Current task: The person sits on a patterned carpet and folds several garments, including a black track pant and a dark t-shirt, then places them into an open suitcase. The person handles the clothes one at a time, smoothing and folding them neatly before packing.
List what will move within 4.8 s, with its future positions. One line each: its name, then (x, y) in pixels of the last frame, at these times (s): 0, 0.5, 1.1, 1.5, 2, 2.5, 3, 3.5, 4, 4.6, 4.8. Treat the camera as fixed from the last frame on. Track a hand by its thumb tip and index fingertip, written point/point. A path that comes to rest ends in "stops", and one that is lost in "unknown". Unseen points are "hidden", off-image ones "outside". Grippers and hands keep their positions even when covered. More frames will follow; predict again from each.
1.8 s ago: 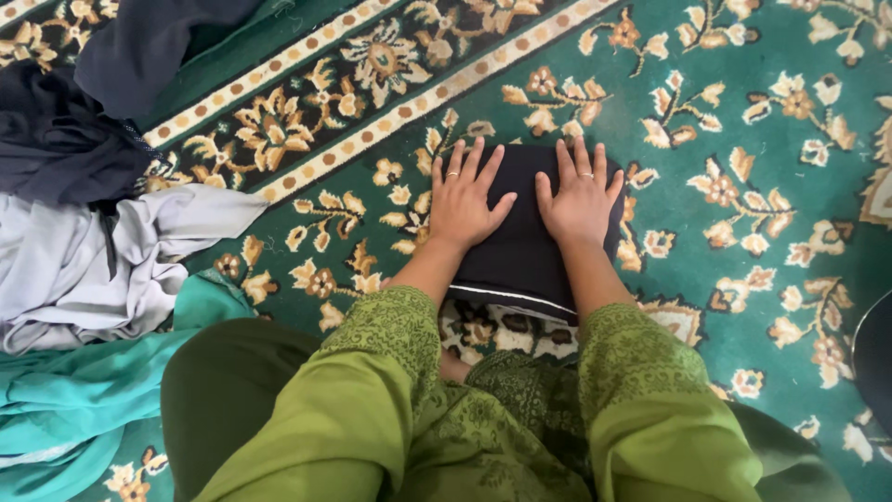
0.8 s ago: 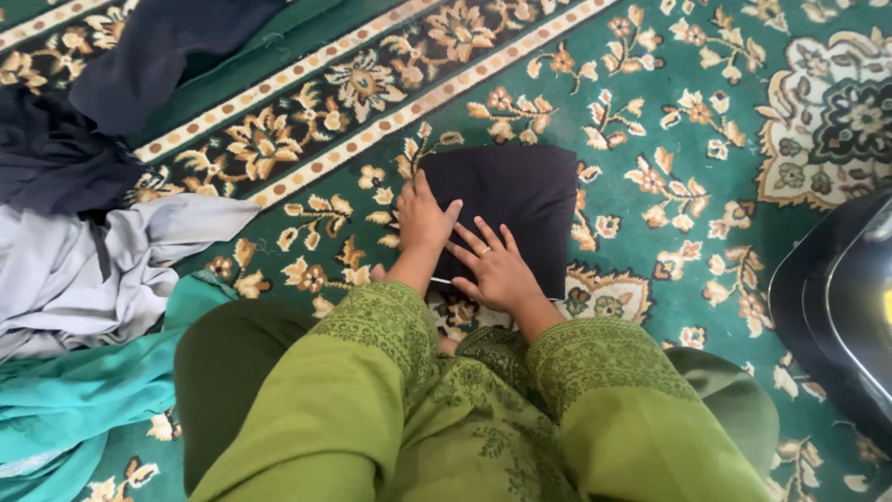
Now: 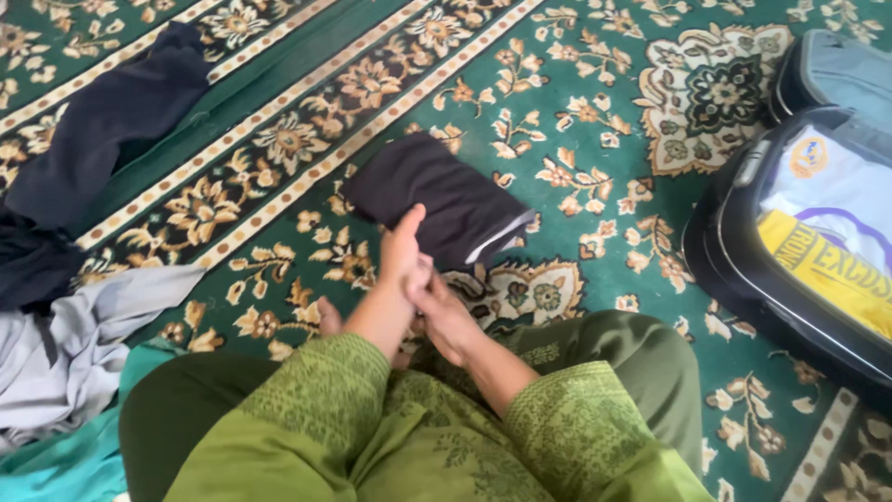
black track pants with white piping: (435, 201) (613, 171) (877, 183) (855, 192) (871, 166) (854, 192) (818, 196) (818, 196) hidden hidden hidden
navy Motorsport t-shirt: (33, 265) (33, 265) (33, 265) (33, 265) (33, 265) (33, 265) (33, 265) (33, 265) (33, 265) outside outside
left hand: (419, 207)/(416, 211) (596, 226)/(593, 225) (540, 290)/(532, 231) (543, 290)/(535, 232) (687, 195)/(675, 155) (831, 206)/(846, 137) (790, 208)/(783, 164) (598, 252)/(605, 219) (227, 260)/(205, 258) (38, 276)/(23, 277) (74, 185)/(81, 194)
right hand: (417, 282)/(418, 264) (650, 196)/(631, 191) (891, 229)/(872, 212) (863, 239)/(836, 226) outside (877, 186)/outside (838, 187)/(867, 158) unknown

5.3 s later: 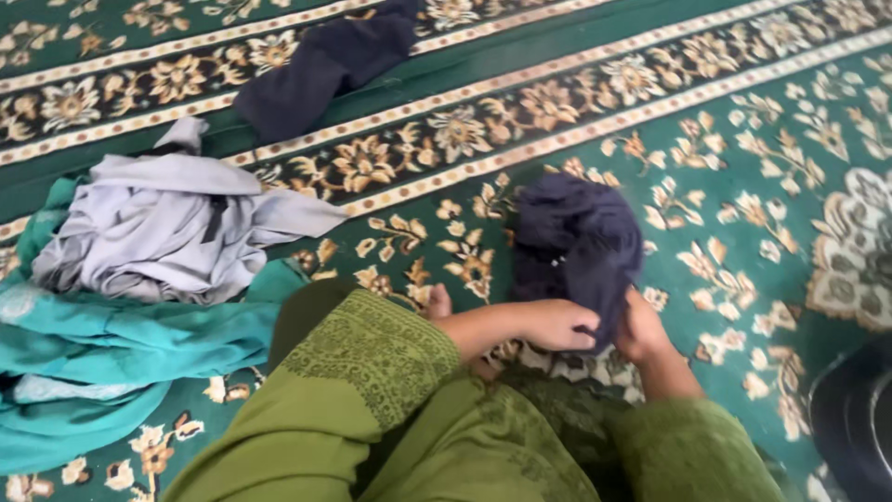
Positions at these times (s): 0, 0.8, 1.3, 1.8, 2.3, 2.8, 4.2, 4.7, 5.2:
navy Motorsport t-shirt: (576, 251) (582, 290) (569, 286) (575, 298) (716, 322) (584, 297) (605, 303) (609, 292) (627, 241)
left hand: (591, 342)/(587, 334) (561, 296)/(549, 289) (554, 221)/(547, 234) (596, 303)/(591, 277) (549, 261)/(547, 250) (467, 250)/(463, 244) (529, 230)/(514, 226) (489, 167)/(494, 177) (415, 175)/(410, 180)
right hand: (625, 283)/(600, 278) (658, 276)/(639, 266) (613, 303)/(618, 292) (628, 279)/(625, 272) outside (690, 334)/(684, 321) (808, 307)/(784, 290) (821, 286)/(793, 261) (780, 396)/(754, 399)

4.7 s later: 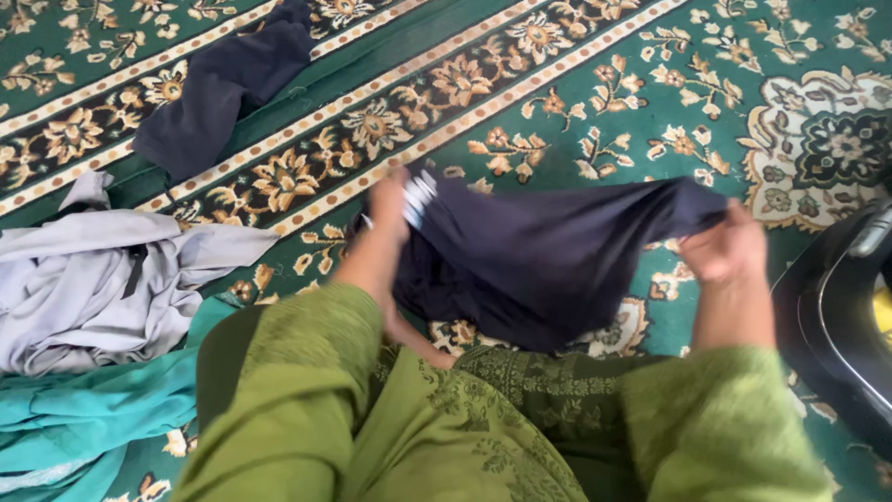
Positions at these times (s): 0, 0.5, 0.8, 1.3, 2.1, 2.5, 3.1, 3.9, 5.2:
navy Motorsport t-shirt: (537, 258) (536, 205) (493, 267) (495, 265) (468, 262) (487, 266) (503, 271) (536, 122) (497, 206)
left hand: (400, 163)/(410, 171) (315, 193)/(314, 200) (334, 237)/(322, 239) (379, 208)/(361, 214) (312, 248)/(293, 240) (390, 263)/(406, 250) (383, 188)/(378, 190) outside (350, 228)/(320, 223)
right hand: (736, 197)/(705, 180) (732, 310)/(711, 319) (686, 317)/(689, 325) (634, 267)/(653, 273) (645, 299)/(652, 307) (663, 281)/(660, 276) (684, 277)/(683, 258) (859, 101)/(876, 77) (648, 300)/(667, 323)

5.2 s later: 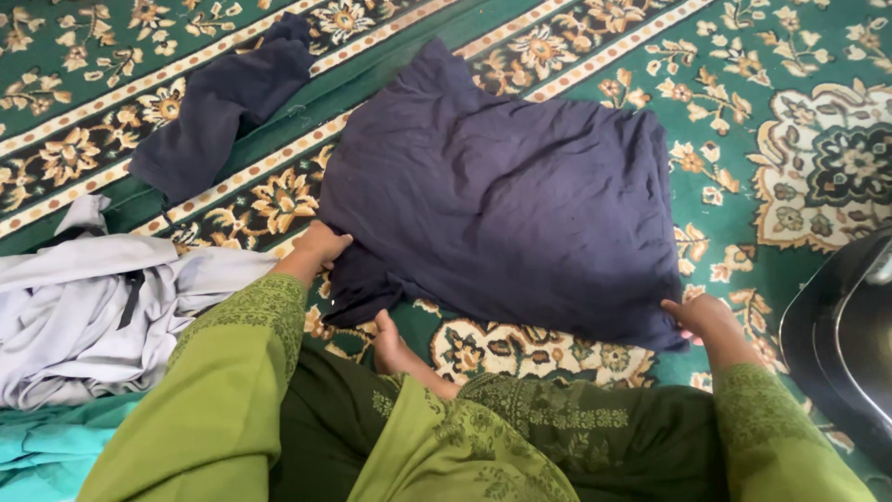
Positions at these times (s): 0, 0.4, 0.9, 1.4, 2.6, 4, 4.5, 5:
navy Motorsport t-shirt: (502, 209) (503, 200) (507, 198) (509, 204) (496, 193) (485, 151) (491, 155) (474, 179)
left hand: (349, 237)/(318, 233) (346, 259)/(333, 270) (354, 258)/(343, 260) (318, 281)/(304, 280) (396, 69)/(398, 37) (307, 122)/(289, 115) (300, 184)/(288, 172) (224, 206)/(215, 198)
right hand: (662, 302)/(682, 325) (697, 297)/(699, 311) (673, 341)/(688, 343) (706, 362)/(715, 373) (692, 154)/(720, 149) (691, 208)/(710, 199) (662, 265)/(681, 285) (723, 292)/(716, 297)

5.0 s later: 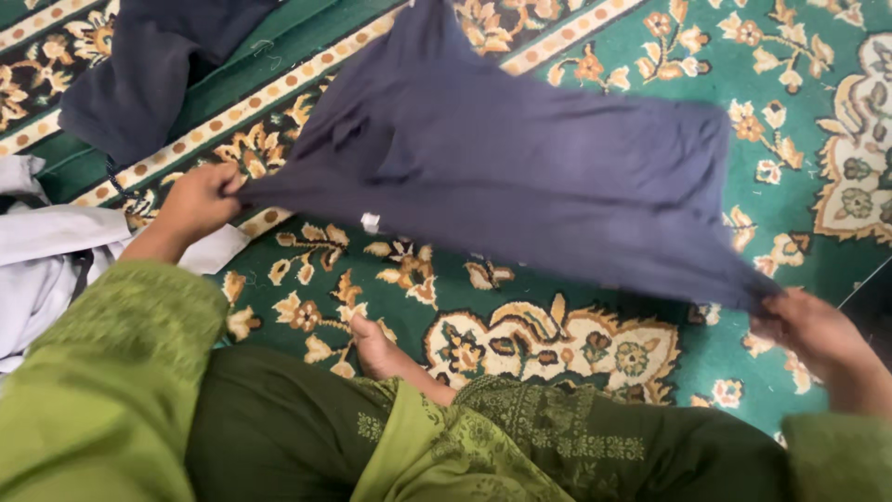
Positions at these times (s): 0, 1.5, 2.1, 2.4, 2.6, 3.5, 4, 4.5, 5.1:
navy Motorsport t-shirt: (509, 174) (493, 290) (497, 267) (485, 275) (483, 272) (477, 275) (491, 270) stops
left hand: (233, 202)/(223, 193) (323, 244)/(335, 226) (378, 230)/(393, 219) (359, 233)/(379, 194) (363, 215)/(364, 186) (335, 177)/(336, 167) (402, 268)/(403, 237) (377, 246)/(388, 243) (334, 184)/(338, 153)
right hand: (768, 300)/(759, 303) (711, 317)/(711, 301) (656, 257)/(650, 244) (595, 289)/(580, 262) (594, 288)/(585, 261) (566, 284)/(571, 281) (624, 269)/(630, 257) (644, 274)/(664, 249) (673, 253)/(712, 230)

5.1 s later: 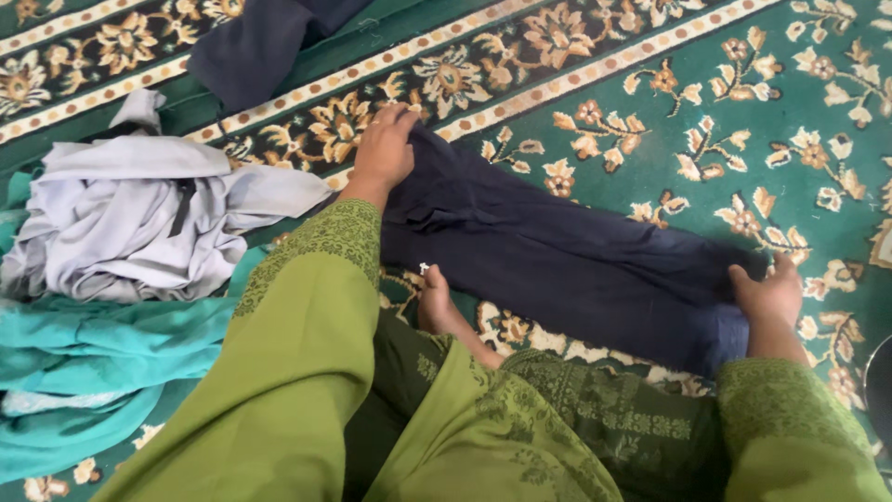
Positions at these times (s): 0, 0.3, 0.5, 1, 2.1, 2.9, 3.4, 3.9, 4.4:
navy Motorsport t-shirt: (544, 258) (546, 264) (546, 242) (554, 190) (547, 221) (548, 224) (545, 226) (541, 231) (543, 237)
left hand: (407, 146)/(417, 115) (417, 149)/(422, 134) (403, 103)/(402, 90) (357, 120)/(333, 95) (322, 199)/(316, 194) (502, 224)/(517, 214) (480, 206)/(493, 195) (471, 186)/(475, 178) (469, 203)/(468, 198)
right hand: (731, 270)/(777, 253) (728, 268)/(740, 237) (781, 254)/(788, 249) (762, 277)/(801, 290) (784, 347)/(790, 350) (630, 266)/(619, 245) (699, 272)/(706, 270) (710, 277)/(722, 252) (754, 283)/(751, 277)

